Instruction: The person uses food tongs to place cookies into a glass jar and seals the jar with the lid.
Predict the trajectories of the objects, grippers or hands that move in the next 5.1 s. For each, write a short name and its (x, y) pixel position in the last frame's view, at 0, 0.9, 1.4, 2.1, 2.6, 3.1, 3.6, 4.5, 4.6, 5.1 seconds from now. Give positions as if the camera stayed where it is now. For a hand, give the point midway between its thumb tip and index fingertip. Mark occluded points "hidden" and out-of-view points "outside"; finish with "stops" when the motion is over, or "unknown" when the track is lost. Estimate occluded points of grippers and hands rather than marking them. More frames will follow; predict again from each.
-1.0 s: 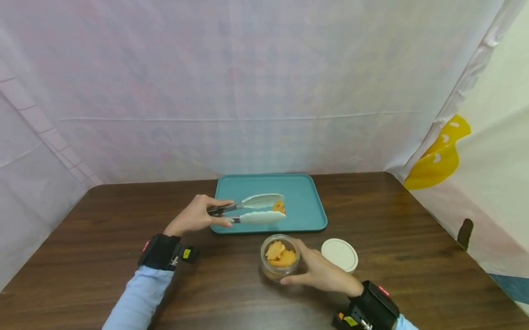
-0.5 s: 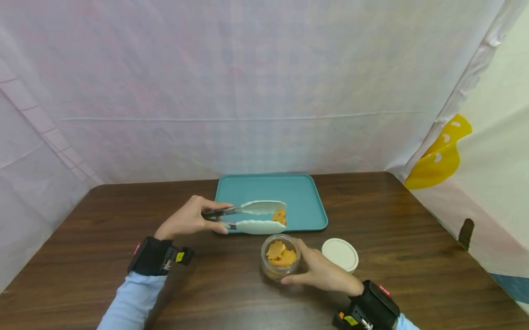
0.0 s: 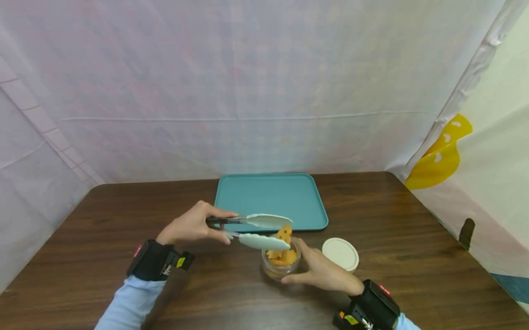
metal tongs with pale green tips: (235, 227) (235, 235) (228, 231) (187, 218) (155, 227) (149, 237) (150, 243) (147, 249) stops
pretzel-shaped cookie: (284, 235) (284, 246) stops
left hand: (233, 229) (234, 235) (230, 232) (189, 217) (156, 224) (151, 243) (154, 249) (225, 226) (241, 234) (272, 254)

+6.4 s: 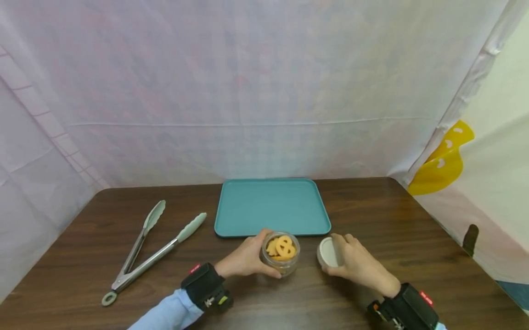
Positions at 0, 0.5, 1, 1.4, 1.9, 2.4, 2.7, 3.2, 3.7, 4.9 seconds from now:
round white jar lid: (333, 253) (292, 243) (281, 245) stops
right hand: (323, 251) (285, 241) (273, 246) (273, 247) (273, 246) stops

